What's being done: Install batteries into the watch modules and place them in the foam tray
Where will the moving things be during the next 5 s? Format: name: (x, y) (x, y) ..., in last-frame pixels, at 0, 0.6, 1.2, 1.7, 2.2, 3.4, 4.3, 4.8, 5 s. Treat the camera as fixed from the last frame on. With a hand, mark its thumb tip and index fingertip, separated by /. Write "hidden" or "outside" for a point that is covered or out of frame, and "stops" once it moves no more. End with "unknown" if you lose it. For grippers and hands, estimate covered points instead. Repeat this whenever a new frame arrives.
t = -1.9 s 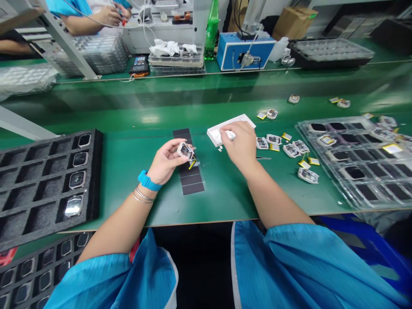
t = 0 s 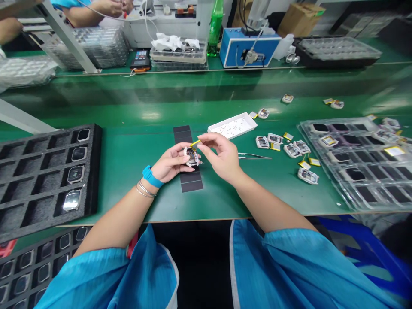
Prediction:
smartwatch module with battery: (191, 156) (178, 150) (178, 153) (178, 153) (180, 154) (184, 159) stops
left hand: (193, 159)/(192, 147) (183, 148)/(179, 145) (181, 149)/(177, 146) (181, 150)/(179, 146) (183, 150)/(180, 147) (187, 155)/(188, 148) (190, 156)/(187, 152) stops
right hand: (198, 145)/(196, 140) (193, 145)/(190, 144) (190, 159)/(188, 160) (189, 156)/(188, 159) (191, 154)/(192, 157) (196, 148)/(195, 144) (189, 158)/(191, 157) (186, 161)/(193, 151) (187, 160)/(194, 151)

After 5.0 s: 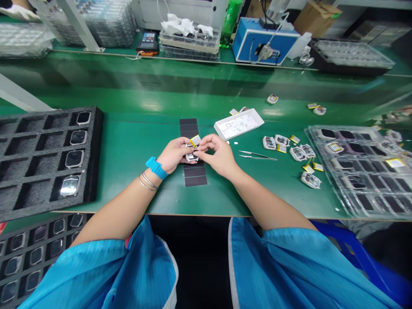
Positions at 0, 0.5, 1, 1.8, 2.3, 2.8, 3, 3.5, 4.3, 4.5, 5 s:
smartwatch module with battery: (192, 154) (192, 155) (196, 155) (193, 146) (197, 147) (176, 128) (169, 128) (105, 136) (36, 164) (40, 164) (43, 164)
smartwatch module with battery: (243, 109) (243, 109) (243, 109) (243, 109) (243, 109) (243, 109) (243, 109) (243, 109) (209, 116) (208, 116) (197, 119)
white paper sheet with small stickers: (239, 124) (239, 124) (239, 124) (239, 124) (239, 124) (241, 127) (248, 135) (251, 136) stops
left hand: (198, 151)/(193, 145) (198, 149)/(192, 145) (199, 152)/(197, 144) (194, 143)/(195, 137) (204, 149)/(203, 140) (183, 134)/(176, 117) (178, 135)/(173, 121) (120, 141)/(99, 121) (57, 165)/(31, 160) (60, 162)/(36, 162) (58, 164)/(38, 166)
right hand: (194, 153)/(202, 145) (194, 154)/(197, 152) (200, 143)/(201, 144) (197, 148)/(192, 151) (195, 154)/(194, 134) (226, 142)/(224, 139) (236, 148)/(235, 148) (227, 132)/(230, 132) (209, 115)/(218, 114) (211, 114)/(218, 114) (205, 114)/(212, 100)

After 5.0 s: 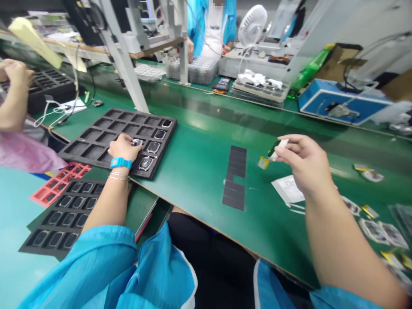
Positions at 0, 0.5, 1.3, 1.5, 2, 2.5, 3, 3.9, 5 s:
smartwatch module with battery: (278, 150) (260, 170) (254, 168) (253, 168) (252, 168) (251, 168) (243, 162) (247, 176) (229, 165)
left hand: (141, 146)/(133, 143) (251, 172)/(248, 155) (250, 181)/(247, 161) (252, 181)/(245, 161) (254, 181)/(244, 161) (254, 181)/(245, 161) (249, 172)/(242, 157) (253, 179)/(250, 171) (232, 162)/(232, 159)
right hand: (271, 147)/(279, 139) (253, 175)/(256, 159) (250, 175)/(249, 174) (250, 175)/(247, 174) (248, 174)/(243, 174) (254, 174)/(250, 176) (301, 174)/(301, 175) (258, 175)/(256, 171) (233, 176)/(232, 174)

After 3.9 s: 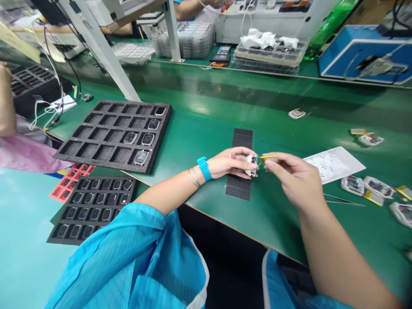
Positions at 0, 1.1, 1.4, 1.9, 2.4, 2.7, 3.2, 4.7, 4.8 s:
smartwatch module with battery: (252, 165) (232, 152) (231, 152) (232, 154) (239, 160) (239, 162) (238, 162) (241, 153) (243, 156)
left hand: (259, 168)/(255, 158) (235, 149)/(235, 146) (235, 150)/(235, 147) (236, 150)/(237, 147) (246, 156)/(245, 153) (245, 159)/(247, 155) (244, 159)/(246, 155) (244, 155)/(249, 147) (248, 157)/(251, 148)
right hand: (264, 163)/(263, 158) (237, 164)/(236, 162) (237, 163)/(237, 163) (238, 163)/(236, 166) (246, 159)/(251, 162) (242, 162)/(254, 158) (243, 163)/(251, 161) (241, 160)/(247, 146) (240, 162)/(248, 142)

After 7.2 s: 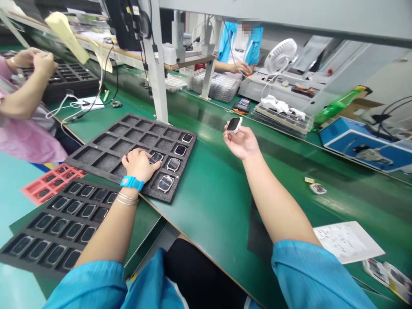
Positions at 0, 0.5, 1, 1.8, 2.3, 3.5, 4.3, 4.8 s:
smartwatch module with battery: (234, 125) (198, 134) (168, 142) (164, 144) stops
smartwatch module with battery: (317, 188) (317, 188) (317, 188) (294, 179) (293, 178) (309, 208) (309, 213) (310, 214)
left hand: (159, 162)/(151, 159) (160, 163)/(152, 159) (159, 163)/(150, 159) (156, 158)/(147, 156) (157, 162)/(149, 159) (156, 154)/(149, 152) (160, 143)/(163, 142) (160, 143)/(163, 142)
right hand: (236, 125)/(229, 124) (198, 136)/(196, 127) (169, 141)/(165, 137) (307, 168)/(316, 180) (286, 177)/(291, 177) (329, 215)/(332, 217) stops

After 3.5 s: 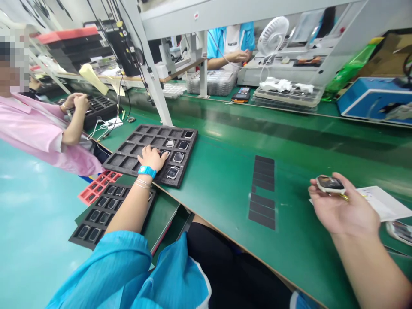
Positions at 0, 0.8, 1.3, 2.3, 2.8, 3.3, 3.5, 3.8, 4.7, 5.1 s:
smartwatch module with battery: (330, 185) (328, 186) (329, 187) (325, 187) (324, 187) (323, 187) (325, 186) (334, 187) (335, 188) (307, 187)
left hand: (165, 152)/(160, 152) (167, 143)/(171, 142) (167, 143)/(171, 142) (163, 140)/(167, 140) (162, 140)/(165, 140) (166, 142)/(168, 139) (163, 139)/(166, 138) (156, 137)/(161, 135) (166, 141)/(167, 140) (286, 184)/(273, 166)
right hand: (329, 179)/(333, 180) (329, 181)/(333, 181) (329, 180)/(332, 180) (332, 185)/(332, 178) (330, 185)/(331, 178) (331, 184)/(330, 178) (332, 184)/(332, 178) (341, 185)/(341, 178) (341, 184)/(339, 178) (310, 180)/(311, 176)

